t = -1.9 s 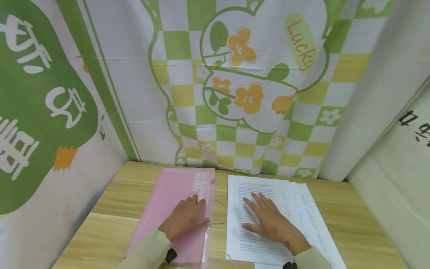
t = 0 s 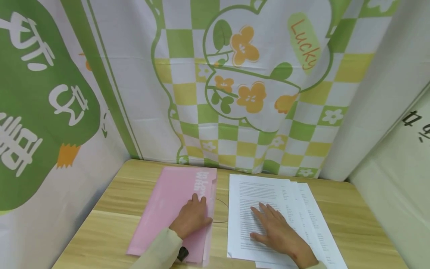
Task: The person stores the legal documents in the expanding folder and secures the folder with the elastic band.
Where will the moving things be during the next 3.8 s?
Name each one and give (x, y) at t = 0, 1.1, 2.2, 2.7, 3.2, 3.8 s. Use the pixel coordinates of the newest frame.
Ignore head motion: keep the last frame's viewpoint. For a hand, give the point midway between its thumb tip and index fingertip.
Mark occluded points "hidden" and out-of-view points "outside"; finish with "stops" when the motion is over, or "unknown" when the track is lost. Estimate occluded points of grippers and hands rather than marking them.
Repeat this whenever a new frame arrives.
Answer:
left hand: (210, 212) (211, 203) (214, 201) (213, 199) (208, 202) (206, 198)
right hand: (254, 220) (256, 219) (259, 219) (262, 221) (263, 221) (270, 220)

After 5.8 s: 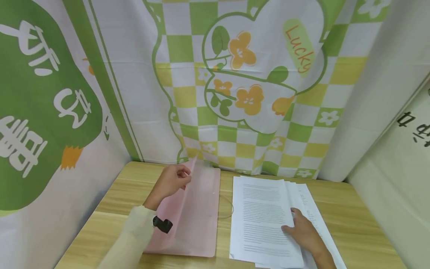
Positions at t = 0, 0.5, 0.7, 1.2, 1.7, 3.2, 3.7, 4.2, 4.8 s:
stack of printed documents: (264, 218) (267, 216) (268, 212) (262, 213) (252, 214) (246, 219) (243, 215) (239, 210) (240, 213)
right hand: (288, 215) (294, 210) (295, 209) (289, 206) (279, 205) (271, 205) (266, 202) (263, 199) (261, 199)

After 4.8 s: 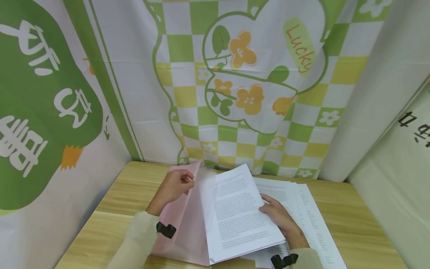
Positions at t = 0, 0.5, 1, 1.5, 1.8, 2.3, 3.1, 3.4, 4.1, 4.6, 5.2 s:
stack of printed documents: (240, 213) (239, 214) (238, 209) (238, 207) (239, 209) (241, 203) (233, 207) (231, 208) (224, 212) (218, 215) (216, 213)
right hand: (261, 199) (260, 199) (260, 197) (261, 198) (262, 200) (264, 199) (257, 200) (257, 200) (251, 204) (249, 206) (245, 209)

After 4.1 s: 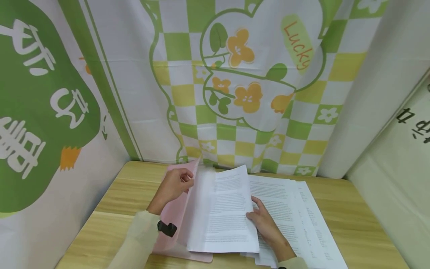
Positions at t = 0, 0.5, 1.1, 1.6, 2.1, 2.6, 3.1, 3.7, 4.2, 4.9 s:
stack of printed documents: (223, 211) (217, 214) (216, 212) (212, 213) (208, 214) (203, 214) (200, 213) (197, 213) stops
right hand: (250, 202) (249, 204) (245, 207) (240, 208) (235, 209) (229, 210) (223, 208) (219, 209) (218, 209) (217, 205)

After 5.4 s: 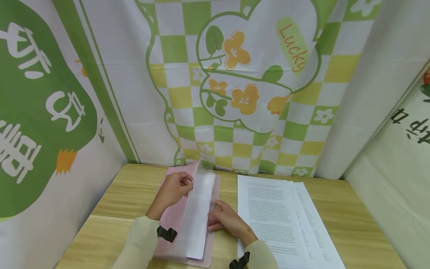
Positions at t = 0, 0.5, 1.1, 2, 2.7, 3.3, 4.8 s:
right hand: (214, 206) (213, 207) (219, 206) (268, 212) (283, 218) (286, 216) (296, 215)

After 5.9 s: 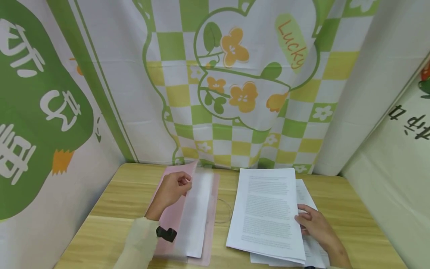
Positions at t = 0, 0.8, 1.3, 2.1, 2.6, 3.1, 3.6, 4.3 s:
stack of printed documents: (267, 212) (256, 212) (249, 215) (243, 217) (238, 216) (232, 210) (227, 210) (222, 210)
right hand: (298, 211) (286, 210) (277, 211) (272, 211) (267, 207) (262, 202) (256, 202) (251, 202)

